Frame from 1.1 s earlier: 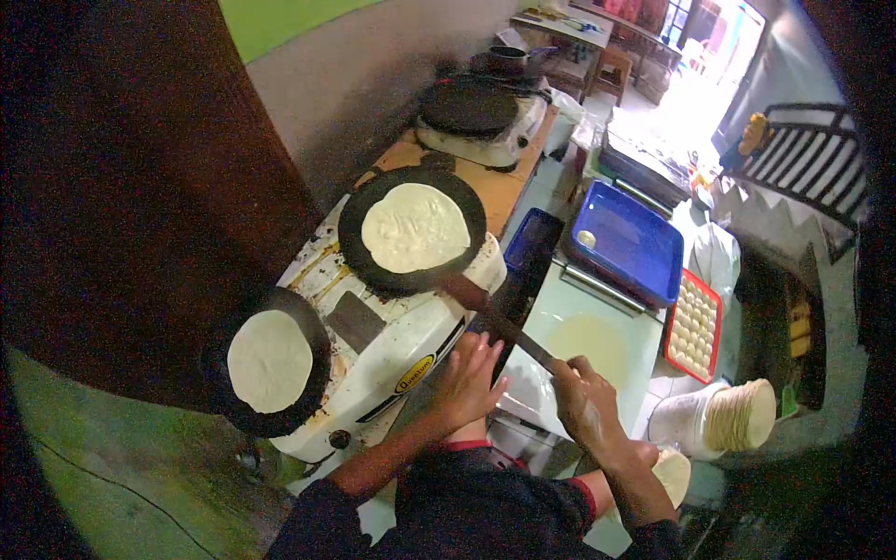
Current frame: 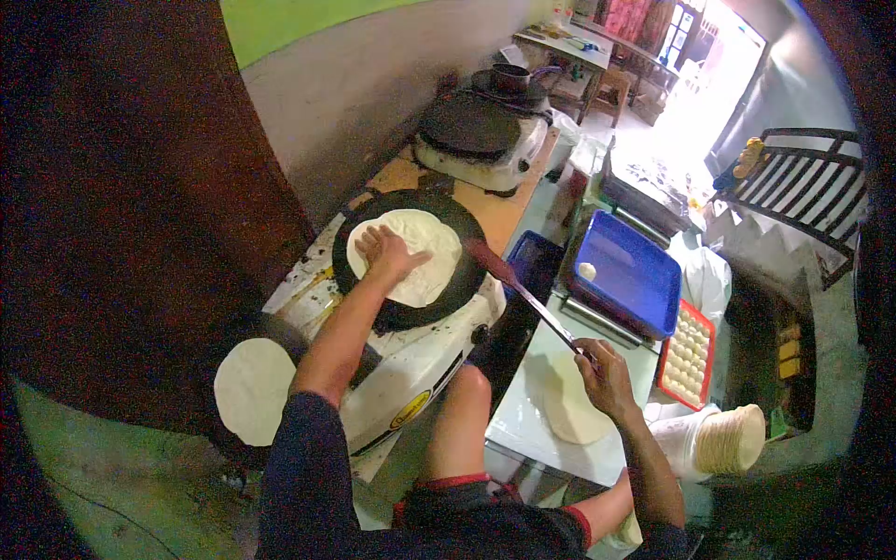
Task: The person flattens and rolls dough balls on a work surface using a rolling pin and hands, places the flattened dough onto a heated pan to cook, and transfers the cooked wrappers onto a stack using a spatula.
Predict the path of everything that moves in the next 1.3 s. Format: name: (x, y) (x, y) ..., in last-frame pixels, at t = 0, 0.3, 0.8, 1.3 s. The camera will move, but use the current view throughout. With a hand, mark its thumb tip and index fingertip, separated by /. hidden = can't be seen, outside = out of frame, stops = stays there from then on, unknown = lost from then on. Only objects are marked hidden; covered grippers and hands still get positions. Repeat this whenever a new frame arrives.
long metal spatula: (529, 298) (546, 306) (449, 297) (692, 457)
round thin dough wrapper: (407, 258) (412, 267) (411, 264) (715, 409)
left hand: (426, 257)/(383, 223) (398, 248)/(447, 218) (404, 231)/(390, 187) (645, 429)/(646, 409)
right hand: (581, 357)/(579, 344) (606, 352)/(601, 341) (466, 320)/(458, 302) (684, 482)/(693, 469)

